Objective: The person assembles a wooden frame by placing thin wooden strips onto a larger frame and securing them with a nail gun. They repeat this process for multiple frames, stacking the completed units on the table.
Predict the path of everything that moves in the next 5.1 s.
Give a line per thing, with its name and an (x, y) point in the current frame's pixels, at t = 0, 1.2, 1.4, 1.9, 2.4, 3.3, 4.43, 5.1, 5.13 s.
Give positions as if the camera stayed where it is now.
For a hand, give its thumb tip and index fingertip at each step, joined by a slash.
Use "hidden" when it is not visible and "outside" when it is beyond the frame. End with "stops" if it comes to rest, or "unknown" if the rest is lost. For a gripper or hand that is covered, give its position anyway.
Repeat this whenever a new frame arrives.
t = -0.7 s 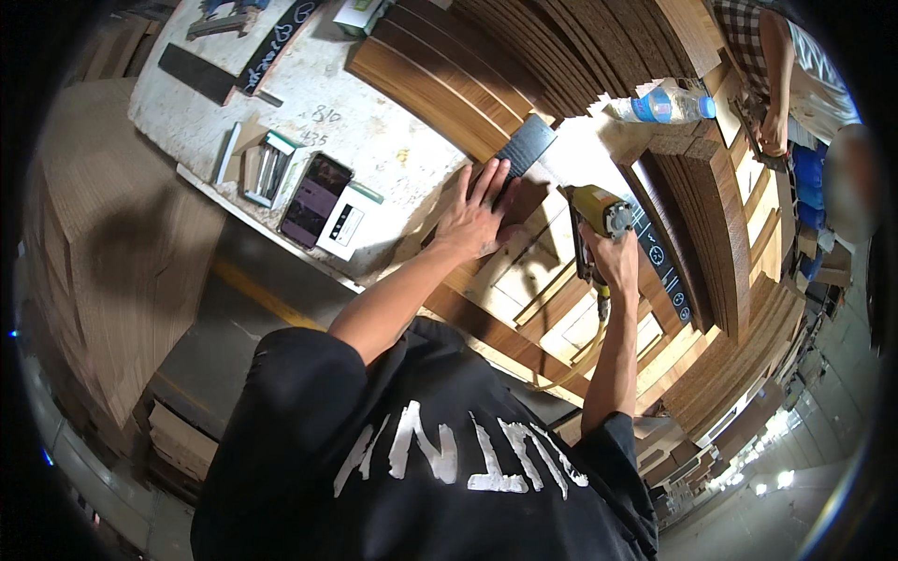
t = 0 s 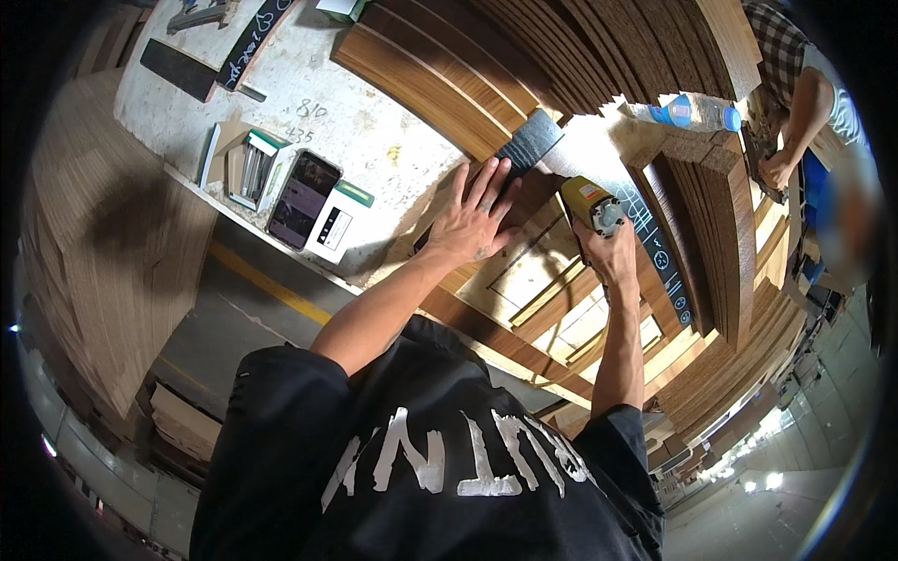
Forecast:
yellow pneumatic nail gun: (592, 219) (556, 376) (564, 383) (628, 389) stops
wooden frame with three openings: (556, 297) (556, 297) (556, 297) (587, 298) (578, 262) (576, 420) (702, 427) (744, 391) (744, 391)
left hand: (515, 235)/(517, 180) (517, 215)/(516, 163) (500, 199)/(500, 152) (499, 304)/(499, 271) (460, 328)/(456, 310) (488, 411)/(508, 387) (712, 442)/(718, 422) (691, 436)/(711, 417) (690, 436)/(711, 418)
right hand: (575, 223)/(584, 206) (547, 378)/(555, 367) (556, 394)/(568, 382) (625, 380)/(636, 379) (612, 359)/(632, 363) (563, 481)/(571, 480) (628, 482)/(636, 470) (635, 440)/(634, 434) (630, 440)/(628, 434)

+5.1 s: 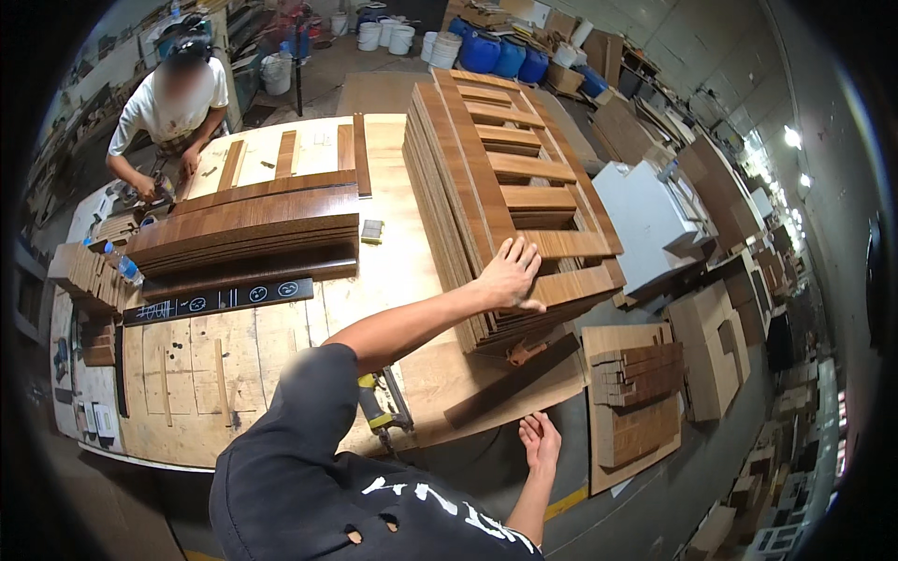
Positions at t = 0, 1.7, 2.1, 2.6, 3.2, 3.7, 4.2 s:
left hand: (544, 300)/(531, 249) (553, 313)/(532, 282) (553, 302)/(532, 270) (554, 314)/(540, 264) (429, 508)/(447, 509) (224, 449)/(226, 442) (191, 417)/(193, 415)
right hand: (547, 414)/(536, 412) (524, 468)/(518, 467) (507, 492)/(503, 493) (474, 515)/(475, 514) (412, 538)/(434, 520) (308, 440)/(296, 429) (335, 324)/(338, 329)

